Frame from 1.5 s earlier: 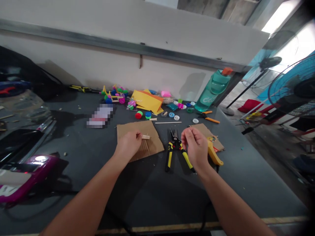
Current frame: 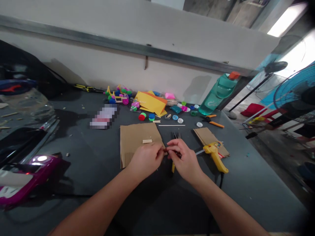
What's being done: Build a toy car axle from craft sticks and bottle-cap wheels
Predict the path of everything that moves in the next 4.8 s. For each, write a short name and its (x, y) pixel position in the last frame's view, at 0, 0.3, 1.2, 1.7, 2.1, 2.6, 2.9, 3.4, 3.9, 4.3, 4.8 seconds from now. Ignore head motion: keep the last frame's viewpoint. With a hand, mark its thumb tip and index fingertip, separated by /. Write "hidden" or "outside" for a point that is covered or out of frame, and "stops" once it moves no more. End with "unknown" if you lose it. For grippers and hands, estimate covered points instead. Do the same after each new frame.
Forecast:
left hand: (160, 150)/(161, 156) (129, 127)/(134, 135) (139, 128)/(140, 135) (164, 146)/(166, 147) (159, 138)/(157, 147) (163, 144)/(164, 149) (165, 148)/(161, 152) (166, 147)/(167, 145) (169, 148)/(168, 148) (150, 129)/(151, 130) (177, 157)/(177, 159)
right hand: (171, 151)/(168, 145) (177, 144)/(175, 140) (182, 140)/(180, 137) (180, 140)/(178, 138) (183, 138)/(182, 136) (183, 138)/(181, 136) (180, 140)/(180, 137) (180, 145)/(176, 137) (173, 163)/(167, 140) (176, 150)/(172, 135) (166, 162)/(164, 153)

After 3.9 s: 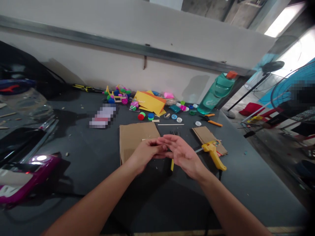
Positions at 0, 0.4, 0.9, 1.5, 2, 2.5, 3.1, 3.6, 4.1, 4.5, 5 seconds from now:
left hand: (168, 147)/(167, 146) (149, 128)/(150, 129) (175, 155)/(176, 157) (175, 154)/(178, 148) (172, 157)/(183, 153) (173, 145)/(179, 152) (164, 139)/(163, 148) (158, 140)/(159, 143) (167, 145)/(165, 149) (135, 123)/(137, 136) (172, 146)/(173, 152)
right hand: (172, 161)/(166, 138) (174, 148)/(171, 133) (165, 160)/(163, 151) (171, 155)/(165, 152) (173, 157)/(169, 155) (167, 154)/(168, 160) (175, 141)/(170, 139) (179, 136)/(168, 136) (184, 134)/(173, 132) (186, 133)/(180, 131) (168, 149)/(164, 151)

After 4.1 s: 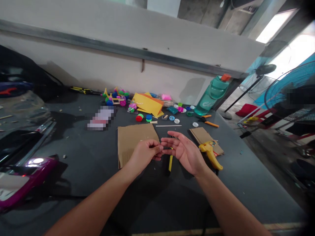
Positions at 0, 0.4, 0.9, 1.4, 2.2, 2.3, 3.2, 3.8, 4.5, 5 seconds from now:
yellow and black snips: (173, 151) (173, 151) (173, 151) (173, 151) (173, 151) (173, 151) (175, 149) (177, 153) (168, 152) (166, 153)
left hand: (164, 146)/(162, 149) (133, 125)/(134, 138) (169, 146)/(170, 153) (150, 131)/(148, 145) (145, 206)/(156, 193) (136, 179)/(144, 170) (146, 143)/(145, 143) (148, 144)/(149, 143) (150, 142)/(148, 141) (153, 146)/(151, 144)
right hand: (180, 134)/(170, 133) (182, 134)/(177, 132) (165, 150)/(161, 151) (182, 165)/(177, 177) outside outside (166, 165)/(181, 148) (179, 167)/(185, 151) (176, 168)/(169, 150) (175, 173)/(167, 153)

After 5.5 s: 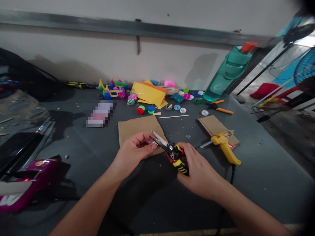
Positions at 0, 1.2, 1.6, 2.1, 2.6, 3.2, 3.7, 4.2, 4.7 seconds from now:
short wooden craft stick piece: (154, 142) (155, 142) (152, 143) (153, 144) (154, 143) (153, 146) (155, 150) (153, 149) (157, 147)
yellow and black snips: (175, 153) (175, 155) (173, 156) (174, 158) (175, 156) (174, 158) (175, 162) (176, 162) (182, 150)
left hand: (159, 145)/(157, 142) (158, 146)/(156, 141) (157, 146)/(151, 142) (159, 148)/(152, 144) (159, 144)/(158, 140) (161, 152)/(160, 148) (160, 154)/(161, 151) (160, 153)/(160, 151) (161, 149)/(159, 146)
right hand: (183, 170)/(175, 149) (184, 172)/(175, 149) (182, 172)/(174, 150) (182, 175)/(175, 157) (184, 174)/(177, 155) (180, 174)/(174, 153) (183, 178)/(177, 159) (181, 176)/(177, 160) (183, 169)/(180, 148)

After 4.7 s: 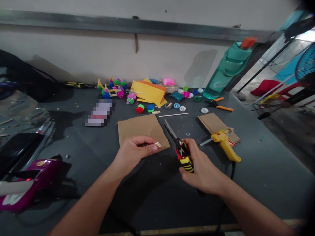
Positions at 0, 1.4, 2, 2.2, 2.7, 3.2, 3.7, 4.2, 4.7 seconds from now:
short wooden craft stick piece: (156, 145) (155, 148) (154, 150) (154, 151) stops
yellow and black snips: (181, 148) (178, 155) (174, 161) (175, 162) stops
left hand: (160, 147)/(158, 145) (158, 150)/(157, 148) (156, 153)/(157, 153) (156, 155)/(157, 153) (159, 156)/(158, 152) (157, 155)/(159, 155) (160, 156)/(160, 154) (158, 157)/(157, 158) (161, 157)/(160, 157)
right hand: (182, 167)/(179, 146) (182, 173)/(177, 152) (181, 176)/(176, 157) (183, 177)/(177, 158) (182, 176)/(176, 159) (180, 178)/(175, 159) (182, 177)/(177, 158) (177, 179)/(174, 158) (180, 178)/(177, 159)

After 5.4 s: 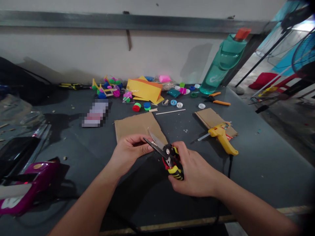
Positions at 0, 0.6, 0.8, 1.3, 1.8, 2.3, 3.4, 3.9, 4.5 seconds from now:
short wooden craft stick piece: (151, 143) (151, 147) (150, 147) (150, 149) (150, 149) (152, 144) (145, 138) (148, 137) (151, 143)
yellow and black snips: (170, 158) (170, 160) (171, 159) (170, 159) (171, 159) (174, 155) (177, 150) (172, 152) (172, 156)
left hand: (153, 147)/(152, 142) (154, 150)/(153, 148) (155, 151)/(155, 147) (153, 152)/(151, 151) (155, 152)/(155, 151) (154, 145)/(154, 141) (153, 141)/(147, 137) (151, 138)/(149, 132) (154, 147)/(153, 143)
right hand: (173, 175)/(171, 153) (176, 177)/(173, 158) (178, 175)/(174, 158) (174, 174)/(172, 155) (177, 173)/(174, 158) (175, 173)/(174, 155) (175, 164)/(174, 149) (173, 167)/(173, 149) (175, 171)/(172, 150)

